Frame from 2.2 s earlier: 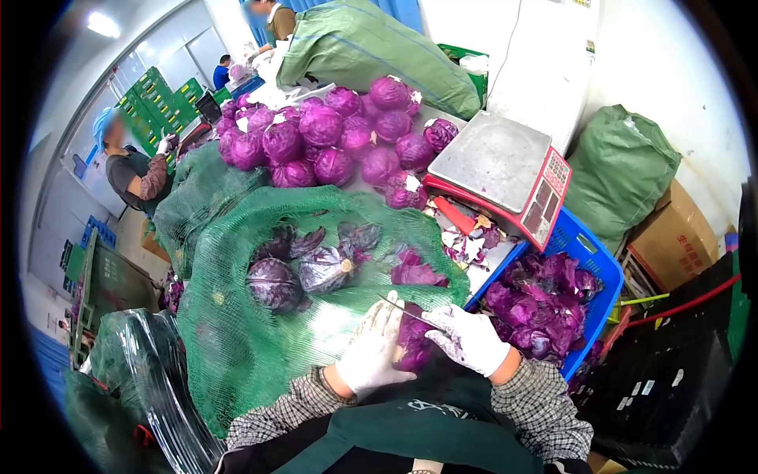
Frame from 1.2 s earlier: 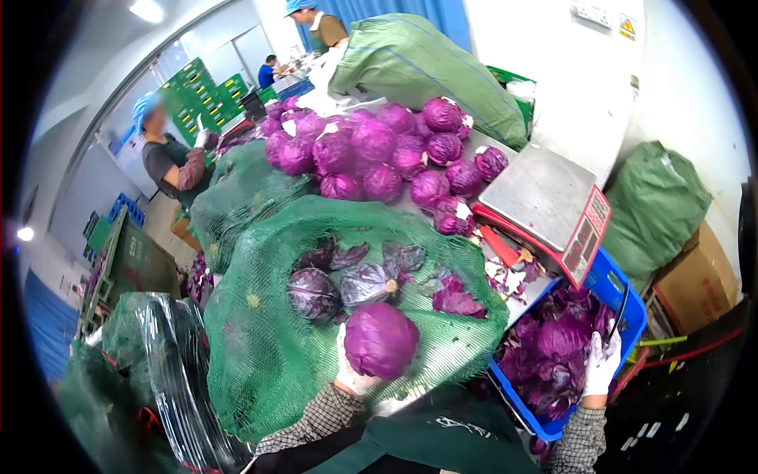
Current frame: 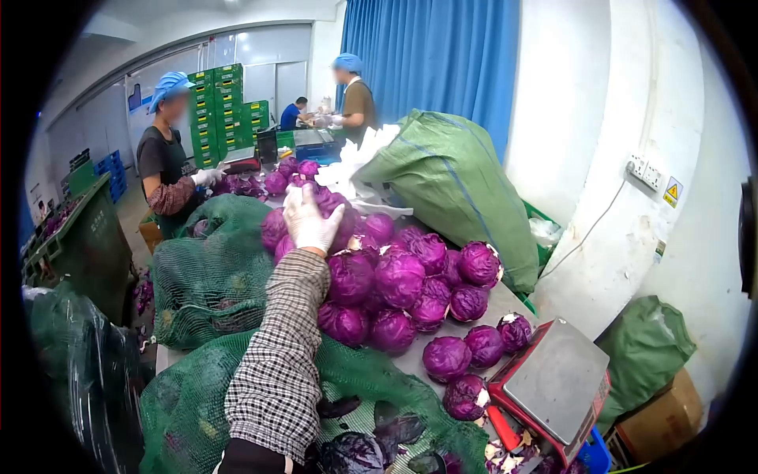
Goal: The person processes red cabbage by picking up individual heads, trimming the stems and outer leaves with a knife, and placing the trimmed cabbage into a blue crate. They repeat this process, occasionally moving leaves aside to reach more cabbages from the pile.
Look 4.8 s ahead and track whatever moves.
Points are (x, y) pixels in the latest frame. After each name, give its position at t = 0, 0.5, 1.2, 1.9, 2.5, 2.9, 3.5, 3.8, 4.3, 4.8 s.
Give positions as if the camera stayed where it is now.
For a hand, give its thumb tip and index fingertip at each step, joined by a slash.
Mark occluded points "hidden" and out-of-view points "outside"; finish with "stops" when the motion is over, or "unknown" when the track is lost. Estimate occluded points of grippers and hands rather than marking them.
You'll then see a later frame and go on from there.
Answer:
red cabbage with pale stem: (288, 452) (288, 452) (288, 452) outside outside outside outside outside outside outside
green mesh sack: (326, 421) (326, 421) (275, 433) (285, 421) stops

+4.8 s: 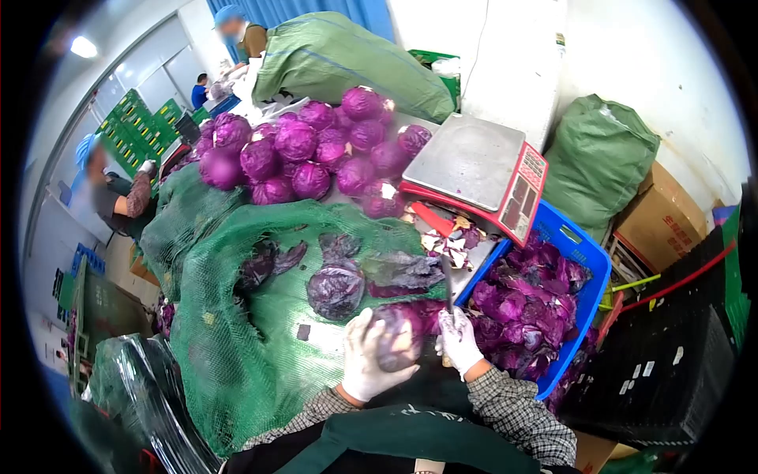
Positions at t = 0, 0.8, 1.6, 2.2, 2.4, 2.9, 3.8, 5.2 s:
red cabbage with pale stem: (394, 337) (377, 323) (386, 315) (381, 323) (400, 313) (398, 306) (388, 325) (383, 317)
trimming knife: (449, 296) (492, 285) (407, 314) (556, 269) (450, 296) (409, 281) (409, 285) (384, 311)
left hand: (408, 367)/(376, 320) (384, 365)/(367, 282) (410, 346)/(365, 278) (392, 358)/(355, 291) (411, 342)/(385, 278) (413, 333)/(384, 278) (383, 360)/(372, 297) (384, 352)/(364, 289)
right hand: (438, 315)/(437, 319) (488, 313)/(490, 300) (413, 331)/(416, 309) (543, 292)/(547, 278) (450, 322)/(455, 300) (427, 306)/(428, 285) (405, 318)/(406, 300) (405, 327)/(402, 313)

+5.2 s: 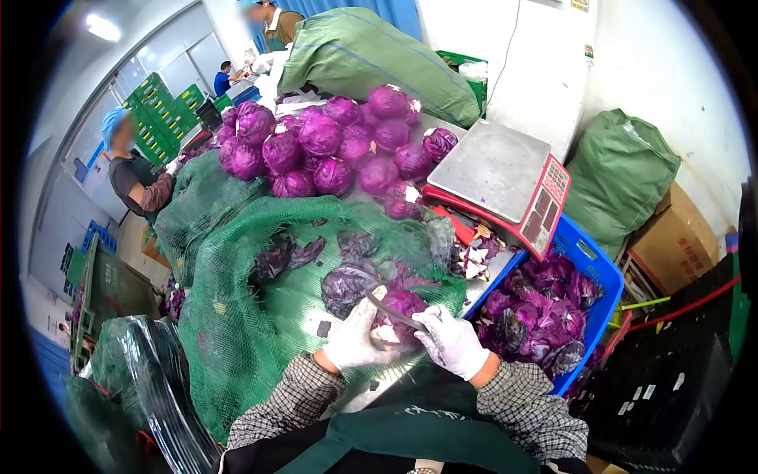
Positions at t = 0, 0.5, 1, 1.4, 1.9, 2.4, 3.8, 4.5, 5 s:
red cabbage with pale stem: (398, 321) (398, 329) (393, 339) (381, 354) (391, 340) (400, 337) (404, 335) (395, 353) (393, 361)
trimming knife: (400, 316) (494, 302) (407, 321) (415, 331) (426, 343) (429, 322) (423, 322) (473, 310) (469, 316)
left hand: (396, 357)/(381, 291) (397, 366)/(372, 299) (399, 357)/(376, 308) (379, 374)/(369, 322) (373, 335)/(368, 327) (411, 367)/(384, 308) (425, 359)/(395, 304) (405, 386)/(386, 337) (399, 392)/(381, 354)
right hand: (420, 334)/(418, 320) (482, 330)/(491, 311) (413, 356)/(416, 327) (485, 323)/(489, 314) (417, 357)/(426, 330) (431, 331)/(430, 319) (429, 342)/(430, 318) (471, 334)/(482, 308) (440, 323)/(440, 322)

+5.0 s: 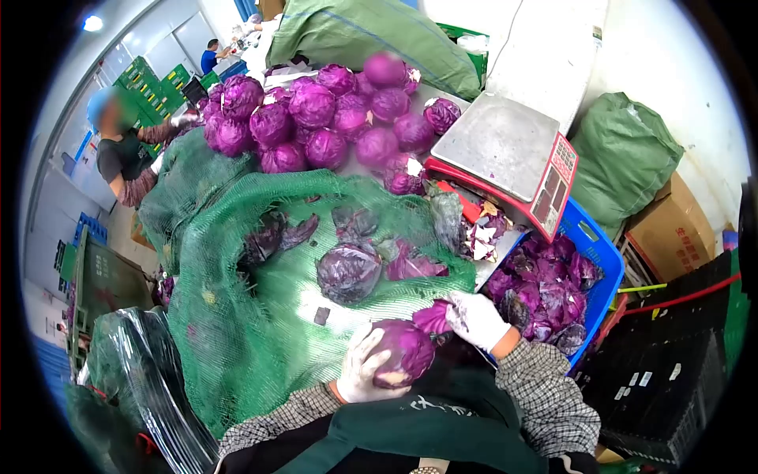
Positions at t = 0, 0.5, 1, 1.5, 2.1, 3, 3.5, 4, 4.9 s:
red cabbage with pale stem: (399, 352) (400, 330) (392, 313) (411, 323) (402, 320) (399, 317) (396, 309) (379, 328) (388, 368)
trimming knife: (481, 303) (476, 309) (471, 314) (418, 297) (408, 305) (420, 286) (456, 321) (438, 304) (533, 268)
left hand: (405, 383)/(388, 347) (408, 363)/(386, 302) (396, 336)/(372, 278) (425, 348)/(397, 286) (405, 332)/(377, 285) (399, 321)/(379, 279) (386, 300)/(374, 275) (363, 349)/(345, 314) (360, 394)/(373, 332)
right hand: (448, 309)/(447, 308) (459, 329)/(458, 309) (455, 338)/(458, 331) (431, 330)/(433, 320) (433, 328)/(424, 307) (433, 308)/(430, 303) (473, 323)/(475, 328) (430, 344)/(433, 325) (516, 297)/(519, 289)

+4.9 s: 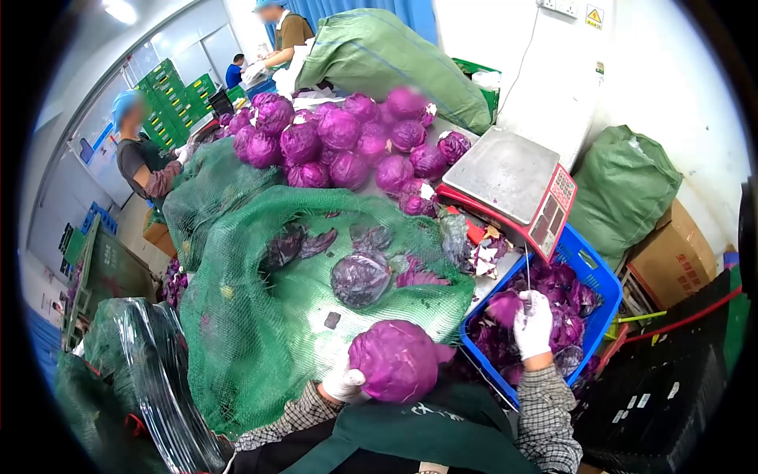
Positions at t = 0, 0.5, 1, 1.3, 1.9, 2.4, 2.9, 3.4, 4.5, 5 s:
red cabbage with pale stem: (394, 360) (417, 329) (434, 327) (429, 327) (425, 327) (439, 321) (400, 335) (411, 331) (404, 332) (405, 322)
trimming knife: (528, 282) (447, 309) (441, 315) (452, 303) (495, 302) (442, 311) (559, 298) (435, 311) (450, 317) (509, 287)
left hand: (368, 379)/(382, 330) (425, 364)/(396, 290) (447, 358)/(422, 298) (432, 361)/(420, 300) (428, 362)/(404, 291) (451, 350)/(421, 292) (409, 368)/(383, 309) (419, 362)/(388, 304) (374, 325)/(399, 316) (397, 345)/(393, 287)
right hand: (513, 308)/(516, 301) (438, 340)/(447, 315) (457, 334)/(460, 315) (452, 324)/(458, 312) (491, 326)/(503, 304) (455, 337)/(462, 314) (542, 309)/(545, 308) (439, 338)/(445, 316) (455, 323)/(455, 317) (489, 316)/(495, 297)

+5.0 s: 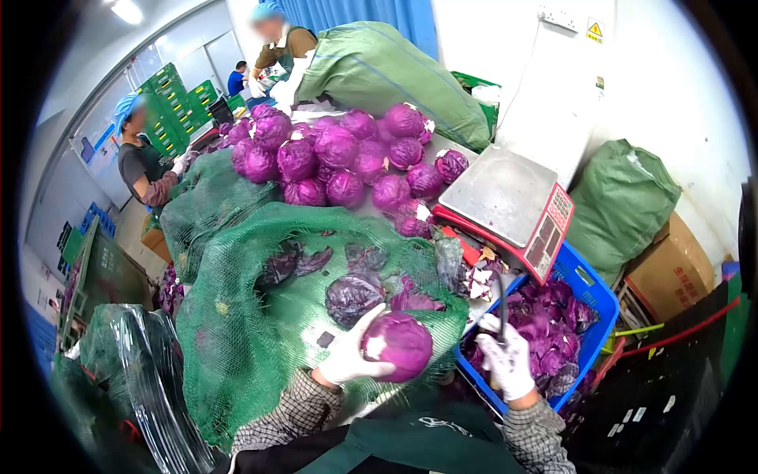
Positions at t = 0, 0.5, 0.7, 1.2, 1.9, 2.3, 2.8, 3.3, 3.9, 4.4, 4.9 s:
red cabbage with pale stem: (397, 346) (417, 346) (411, 352) (430, 330) (437, 328) (439, 350) (409, 350) (409, 340) (410, 343) (392, 342) (412, 327)
trimming knife: (502, 313) (435, 329) (441, 328) (456, 325) (442, 314) (472, 290) (471, 329) (428, 331) (444, 316) (516, 322) (455, 326)
left hand: (389, 369)/(386, 311) (422, 377)/(402, 316) (406, 382)/(398, 320) (430, 371)/(418, 299) (450, 354)/(426, 299) (441, 375)/(427, 323) (416, 377)/(383, 320) (426, 364)/(390, 313) (422, 368)/(385, 316) (351, 340)/(379, 319) (416, 346)/(377, 298)
right hand: (482, 341)/(487, 322) (446, 350)/(447, 335) (495, 332)/(493, 328) (441, 355)/(459, 325) (452, 339)/(462, 317) (475, 320)/(472, 315) (456, 359)/(476, 325) (433, 352)/(440, 332) (428, 347)/(437, 330) (501, 345)/(508, 338) (424, 362)/(448, 312)

